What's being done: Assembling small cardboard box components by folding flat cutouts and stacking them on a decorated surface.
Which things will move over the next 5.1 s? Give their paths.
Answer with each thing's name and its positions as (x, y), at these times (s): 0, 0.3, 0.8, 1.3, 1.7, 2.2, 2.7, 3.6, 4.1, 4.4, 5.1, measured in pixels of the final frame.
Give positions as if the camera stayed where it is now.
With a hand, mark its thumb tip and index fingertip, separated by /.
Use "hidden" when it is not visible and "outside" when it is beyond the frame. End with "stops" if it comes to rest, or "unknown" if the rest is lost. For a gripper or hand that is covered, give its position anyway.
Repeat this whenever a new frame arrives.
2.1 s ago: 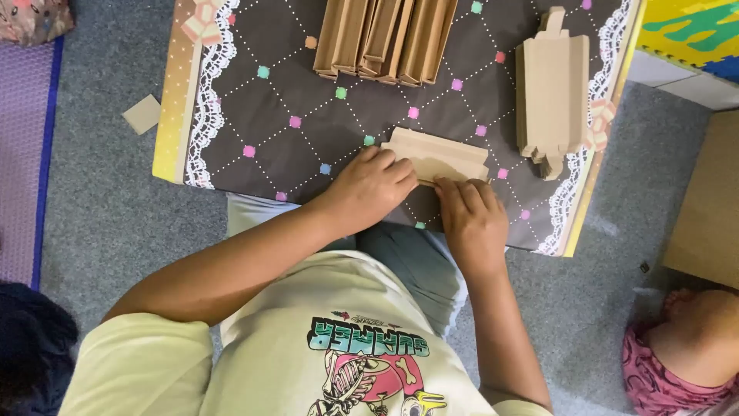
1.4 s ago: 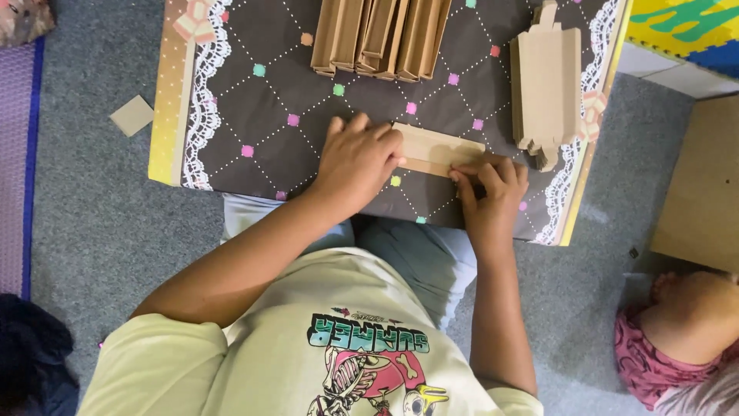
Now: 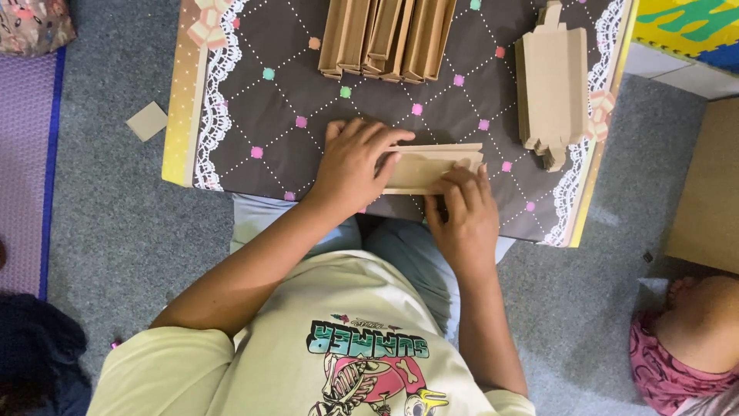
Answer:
flat brown cardboard box cutout: (427, 169) (425, 177) (421, 182) (419, 182) (423, 181) (421, 185) (420, 179) (399, 184) (408, 139) (403, 135) (398, 144)
left hand: (397, 156)/(409, 138) (392, 163)/(402, 158) (405, 175)/(413, 165) (411, 193)/(405, 171) (396, 186)/(390, 167) (397, 169)/(408, 155) (394, 171)/(401, 171) (389, 201)/(399, 146) (404, 171)/(405, 134) (403, 156)/(403, 123) (397, 152)/(394, 143)
right hand: (427, 192)/(436, 187) (419, 201)/(433, 192) (425, 192)/(425, 158) (427, 193)/(427, 159) (452, 172)/(458, 157) (445, 164)/(439, 156) (444, 172)/(440, 175) (416, 188)/(424, 164) (418, 164)/(430, 148) (422, 154)/(415, 138) (425, 164)/(402, 157)

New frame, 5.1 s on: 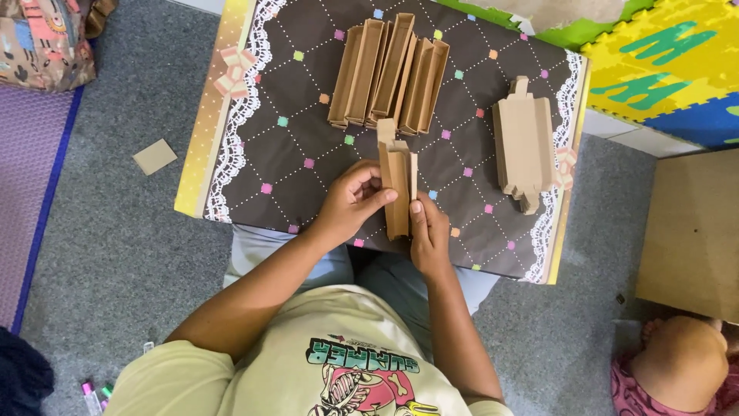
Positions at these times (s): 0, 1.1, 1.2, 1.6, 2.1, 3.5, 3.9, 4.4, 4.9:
flat brown cardboard box cutout: (397, 185) (391, 185) (390, 185) (402, 194) (394, 218) stops
left hand: (397, 191)/(394, 183) (391, 183)/(390, 170) (386, 186)/(392, 167) (378, 196)/(354, 143) (363, 218)/(373, 154) (366, 207)/(380, 173) (368, 205)/(377, 178) (375, 210)/(379, 185) (374, 207)/(374, 191)
right hand: (420, 203)/(400, 196) (402, 202)/(398, 184) (410, 198)/(402, 185) (420, 206)/(421, 202) (411, 218)/(418, 195) (403, 202)/(402, 203) (402, 198)/(396, 200) (407, 203)/(401, 200) (404, 202)/(393, 198)

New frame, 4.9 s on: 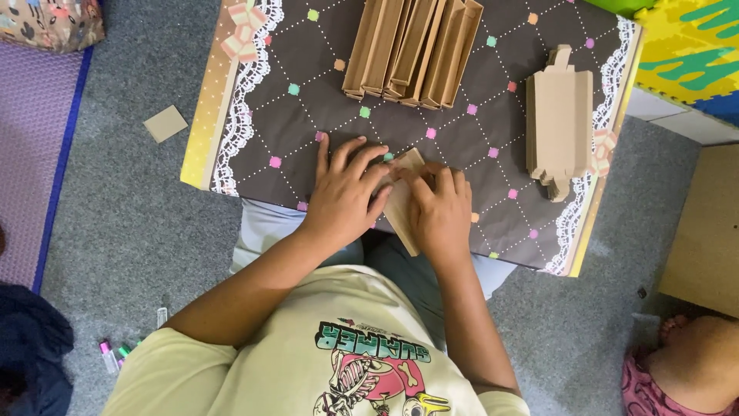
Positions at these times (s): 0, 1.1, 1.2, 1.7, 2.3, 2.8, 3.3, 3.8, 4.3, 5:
flat brown cardboard box cutout: (402, 200) (402, 201) (409, 196) (417, 186) (417, 184) (419, 184) (417, 184) (418, 185) (428, 184) (429, 186)
left hand: (387, 187)/(388, 170) (378, 187)/(395, 167) (381, 187)/(396, 156) (392, 205)/(366, 169) (392, 205)/(367, 174) (391, 205)/(366, 175) (392, 206)/(368, 175) (391, 200)/(371, 167) (381, 189)/(376, 145) (397, 204)/(401, 192)
right hand: (419, 183)/(408, 178) (422, 188)/(411, 181) (445, 191)/(433, 162) (449, 195)/(474, 177) (448, 193)/(473, 161) (486, 189)/(491, 162) (458, 201)/(477, 171) (467, 187)/(473, 172) (509, 187)/(500, 166) (537, 151)/(583, 135)

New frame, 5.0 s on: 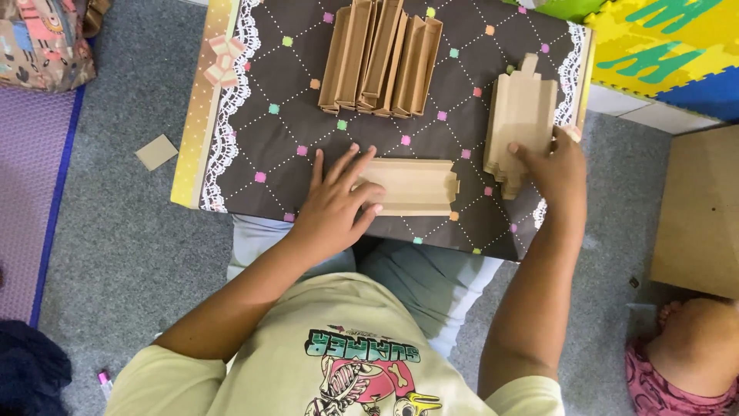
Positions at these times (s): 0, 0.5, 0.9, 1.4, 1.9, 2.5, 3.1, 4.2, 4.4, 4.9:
flat brown cardboard box cutout: (406, 187) (435, 181) (432, 178) hidden hidden hidden hidden hidden hidden hidden
stack of flat cardboard cutouts: (521, 126) (547, 144) (473, 179) (457, 173) (543, 125) (522, 128) stops
flat brown cardboard box cutout: hidden hidden hidden hidden hidden (538, 116) (404, 195) stops
left hand: (378, 206)/(381, 195) (421, 230)/(410, 195) (425, 222)/(425, 199) (420, 222)/(424, 180) (410, 217)/(424, 187) (404, 208)/(418, 183) (383, 227)/(385, 207) (383, 208)/(394, 201) (391, 213)/(396, 211) (376, 220)/(382, 208)
right hand: (508, 148)/(549, 131) (530, 171)/(546, 157) (459, 195)/(500, 181) (454, 195)/(492, 170) (540, 148)/(580, 134) (573, 140)/(562, 170) (422, 189)/(440, 168) (413, 214)/(408, 205) (410, 217)/(406, 206) (418, 222)/(417, 210)

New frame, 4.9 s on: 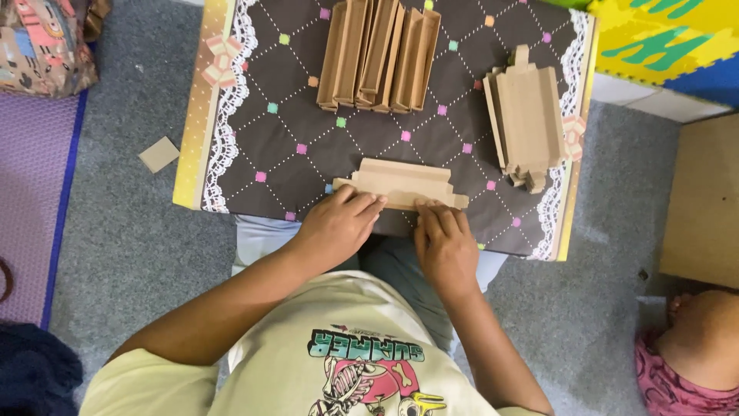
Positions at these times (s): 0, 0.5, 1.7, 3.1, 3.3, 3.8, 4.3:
flat brown cardboard box cutout: (402, 185) (399, 191) (398, 195) (395, 204) stops
left hand: (377, 216)/(383, 204) (378, 200)/(385, 173) (382, 199)/(378, 195) (373, 199)/(380, 195) (373, 197)/(376, 200) (374, 200)/(378, 204) (375, 197)/(379, 206)
right hand: (419, 217)/(419, 205) (424, 199)/(422, 179) (418, 200)/(412, 177) (412, 198)/(418, 203) (413, 200)/(419, 204) (427, 203)/(421, 199) (422, 216)/(412, 204)

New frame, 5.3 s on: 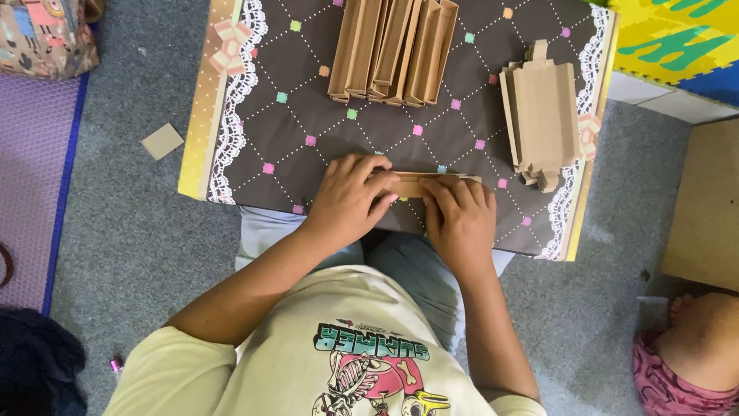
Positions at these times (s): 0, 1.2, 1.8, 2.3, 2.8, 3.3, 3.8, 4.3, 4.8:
flat brown cardboard box cutout: (413, 185) (422, 195) (403, 203) (398, 212) (399, 215) (398, 213) (390, 215) (413, 199) (412, 155)
left hand: (391, 198)/(392, 183) (385, 186)/(389, 178) (407, 172)/(414, 151) (399, 168)/(413, 129) (402, 171)/(419, 136) (399, 168)/(418, 140) (402, 168)/(419, 151) (408, 176)/(417, 142) (370, 138)/(361, 105)
right hand: (426, 197)/(425, 184) (444, 200)/(497, 169) (439, 166)/(439, 161) (421, 174)/(437, 144) (409, 180)/(419, 170) (398, 186)/(412, 165) (411, 172)/(413, 166) (446, 168)/(464, 149) (454, 186)/(470, 166)

